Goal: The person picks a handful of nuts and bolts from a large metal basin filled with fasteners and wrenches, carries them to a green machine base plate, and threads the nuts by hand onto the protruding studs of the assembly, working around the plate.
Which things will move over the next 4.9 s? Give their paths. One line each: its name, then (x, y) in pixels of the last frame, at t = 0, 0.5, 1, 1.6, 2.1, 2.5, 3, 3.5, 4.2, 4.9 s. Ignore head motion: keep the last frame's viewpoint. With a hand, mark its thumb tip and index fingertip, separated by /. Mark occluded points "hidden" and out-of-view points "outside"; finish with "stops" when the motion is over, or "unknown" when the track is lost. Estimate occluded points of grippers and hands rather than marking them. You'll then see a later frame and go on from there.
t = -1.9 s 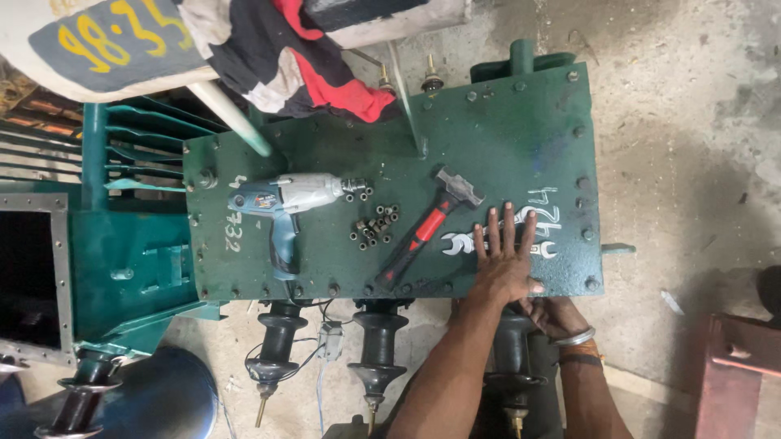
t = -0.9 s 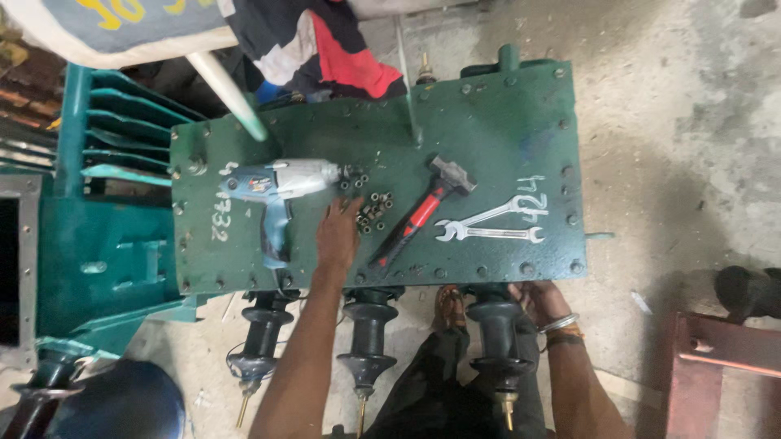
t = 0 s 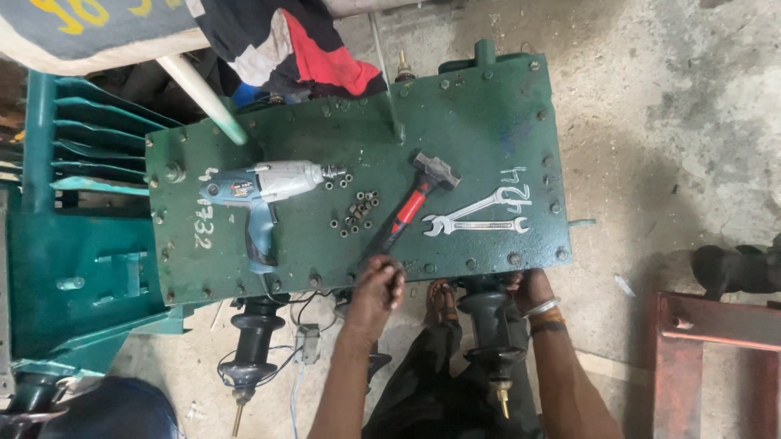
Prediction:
small steel hex nut: (385, 263) (454, 314) hidden hidden hidden hidden hidden hidden hidden hidden
left hand: (393, 272)/(396, 270) (453, 312)/(451, 316) (456, 269)/(456, 261) (449, 280)/(472, 262) (441, 281)/(471, 264) (438, 281)/(471, 263) (439, 278)/(472, 259) (441, 279)/(471, 259) (409, 316)/(416, 299) (419, 297)/(428, 265)
right hand: (520, 251)/(513, 259) (469, 309)/(466, 300) (468, 257)/(456, 251) (474, 254)/(469, 245) (471, 254)/(459, 243) (479, 255)/(463, 241) (487, 258)/(467, 237) (486, 253)/(471, 234) (412, 329)/(418, 317) (428, 265)/(420, 256)

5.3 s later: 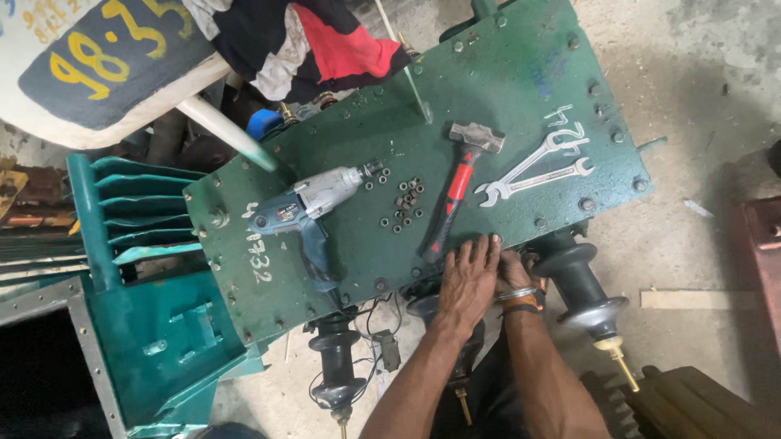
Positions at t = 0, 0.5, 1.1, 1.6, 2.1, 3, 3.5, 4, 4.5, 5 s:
small steel hex nut: (384, 222) (384, 222) (384, 222) (384, 222) (384, 222) (384, 222) (384, 222) (384, 222) (404, 251) (424, 280)
left hand: (489, 270)/(493, 237) (487, 269)/(493, 235) (493, 269)/(493, 237) (485, 269)/(492, 235) (485, 270)/(492, 236) (488, 269)/(492, 236) (487, 276)/(492, 248) (493, 279)/(498, 250) (395, 240)/(391, 215) (401, 234)/(396, 221)
right hand: (492, 237)/(481, 230) (493, 230)/(481, 229) (493, 235)/(489, 228) (497, 231)/(496, 226) (499, 233)/(489, 229) (507, 243)/(503, 240) (505, 237)/(493, 237) (476, 254)/(485, 238) (510, 254)/(499, 265) (496, 285)/(490, 292)

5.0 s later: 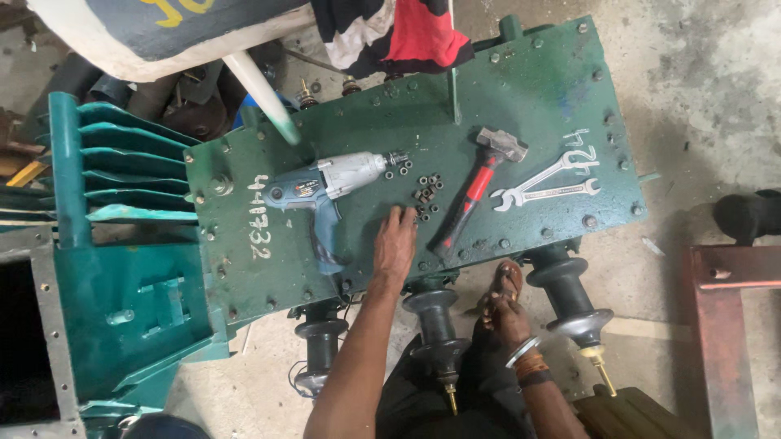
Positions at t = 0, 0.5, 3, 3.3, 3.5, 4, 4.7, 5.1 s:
small steel hex nut: (436, 273) (456, 307) hidden hidden hidden hidden hidden hidden
left hand: (414, 227)/(411, 213) (453, 303)/(455, 300) unknown
right hand: (493, 288)/(487, 294) (465, 308)/(462, 297) unknown

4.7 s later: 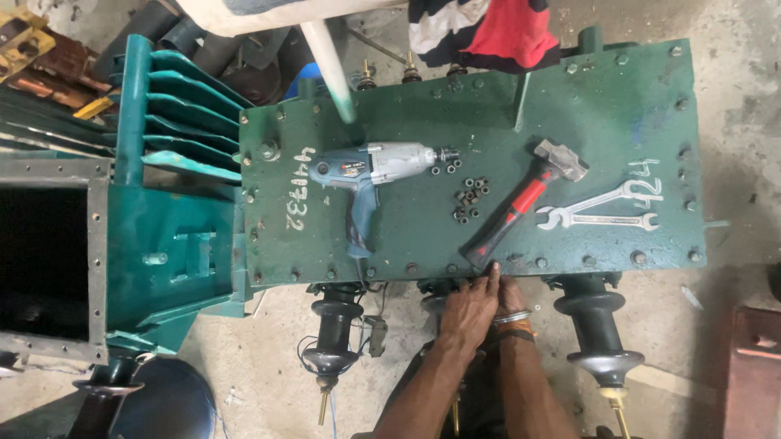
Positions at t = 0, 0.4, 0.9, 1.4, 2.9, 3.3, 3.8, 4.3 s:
left hand: (484, 299)/(493, 263) (466, 298)/(467, 292) (493, 259)/(477, 271) (492, 262)/(470, 280) (493, 262)/(487, 280) (493, 262)/(483, 279) stops
right hand: (492, 264)/(478, 267) (493, 265)/(497, 250) (498, 253)/(486, 256) (494, 269)/(493, 253) (494, 270)/(489, 262) (495, 263)/(481, 265) (494, 263)/(482, 268) (497, 254)/(478, 271)

